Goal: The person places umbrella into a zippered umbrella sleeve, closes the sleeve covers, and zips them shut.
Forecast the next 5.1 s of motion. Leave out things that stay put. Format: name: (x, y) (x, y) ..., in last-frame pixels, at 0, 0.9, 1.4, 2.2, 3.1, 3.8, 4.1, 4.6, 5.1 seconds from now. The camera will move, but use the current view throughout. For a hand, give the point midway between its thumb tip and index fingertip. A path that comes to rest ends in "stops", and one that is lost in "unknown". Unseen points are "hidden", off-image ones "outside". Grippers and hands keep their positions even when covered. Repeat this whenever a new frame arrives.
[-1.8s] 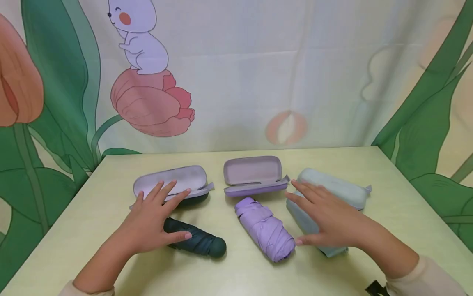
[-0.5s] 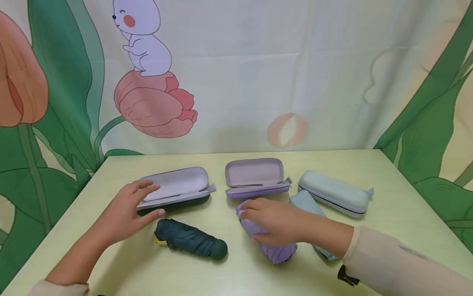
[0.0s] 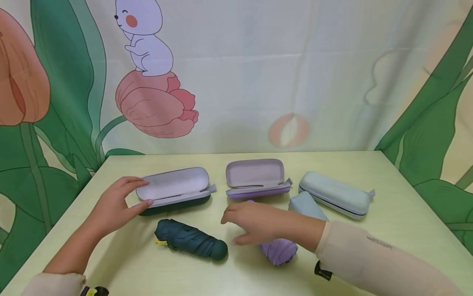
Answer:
dark green folded umbrella: (191, 240) (191, 240) (191, 240) (196, 238) (187, 202) (175, 210) stops
dark green zippered umbrella case: (174, 190) (174, 190) (173, 190) (174, 192) (174, 196) (176, 198) stops
left hand: (156, 188) (147, 178) (148, 178) (146, 178) (147, 176) (148, 174) (149, 175) (150, 176) (150, 181)
right hand: (224, 223) (194, 230) (190, 230) (196, 227) (188, 193) (178, 199) (179, 201) (181, 199) (195, 177)

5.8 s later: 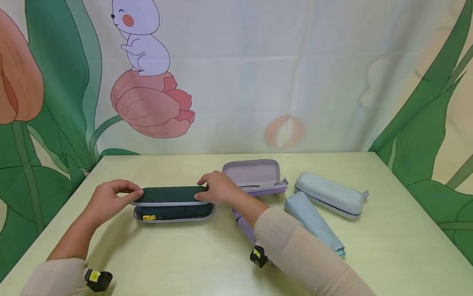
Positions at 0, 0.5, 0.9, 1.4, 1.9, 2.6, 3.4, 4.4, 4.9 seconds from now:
dark green zippered umbrella case: (174, 203) (172, 208) (171, 210) (169, 211) (173, 213) (176, 204) (178, 192) (192, 172) (194, 172)
left hand: (148, 187) (151, 194) (153, 196) (158, 195) (158, 202) (160, 187) (157, 169) (177, 169) (190, 177)
right hand: (196, 186) (196, 195) (197, 200) (197, 202) (202, 197) (195, 188) (199, 187) (204, 177) (204, 179)

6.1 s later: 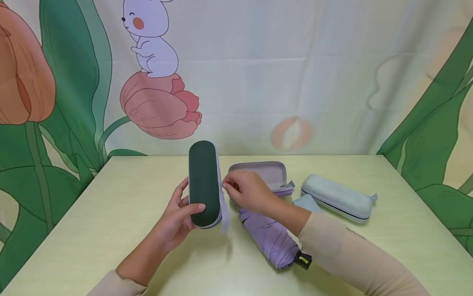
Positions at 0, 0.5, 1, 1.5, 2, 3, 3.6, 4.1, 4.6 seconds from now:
dark green zippered umbrella case: (205, 184) (206, 182) (209, 185) (209, 187) (207, 190) (198, 202) (196, 208) (195, 194) (193, 191)
left hand: (196, 186) (194, 183) (196, 185) (196, 187) (189, 191) (175, 193) (173, 194) (160, 178) (164, 174)
right hand: (221, 183) (221, 184) (227, 179) (233, 174) (235, 174) (241, 176) (237, 183) (235, 186) (229, 190)

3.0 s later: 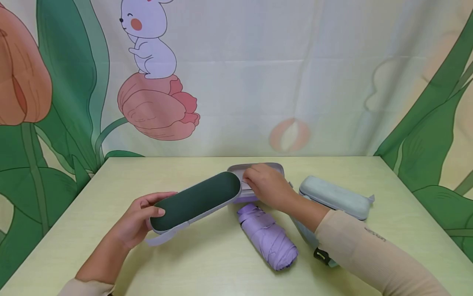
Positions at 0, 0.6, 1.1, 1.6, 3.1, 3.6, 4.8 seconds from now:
dark green zippered umbrella case: (196, 203) (194, 209) (193, 196) (191, 193) (192, 186) (203, 196) (210, 195)
left hand: (173, 195) (171, 195) (158, 179) (162, 175) (184, 181) (194, 188) (198, 197)
right hand: (239, 178) (236, 184) (233, 187) (227, 192) (217, 199) (225, 188) (235, 175)

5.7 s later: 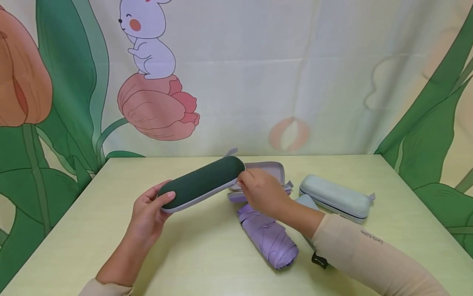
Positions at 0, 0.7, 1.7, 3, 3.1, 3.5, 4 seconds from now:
dark green zippered umbrella case: (201, 184) (195, 187) (203, 200) (185, 204) (182, 204) (170, 204) (165, 206)
left hand: (176, 181) (167, 180) (173, 183) (158, 188) (156, 188) (149, 189) (148, 191)
right hand: (235, 179) (240, 179) (244, 182) (250, 200) (252, 200) (263, 208) (260, 214)

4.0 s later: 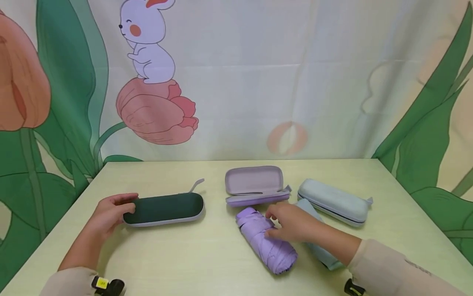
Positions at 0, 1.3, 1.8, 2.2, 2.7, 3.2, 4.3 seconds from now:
purple folded umbrella: (266, 241) (266, 241) (266, 241) (267, 241) (273, 233) (266, 209) (256, 201)
left hand: (146, 194) (214, 180) (222, 170) (221, 170) (223, 170) (224, 166) (225, 166)
right hand: (259, 218) (247, 220) (248, 223) (249, 221) (253, 215) (248, 197) (244, 193)

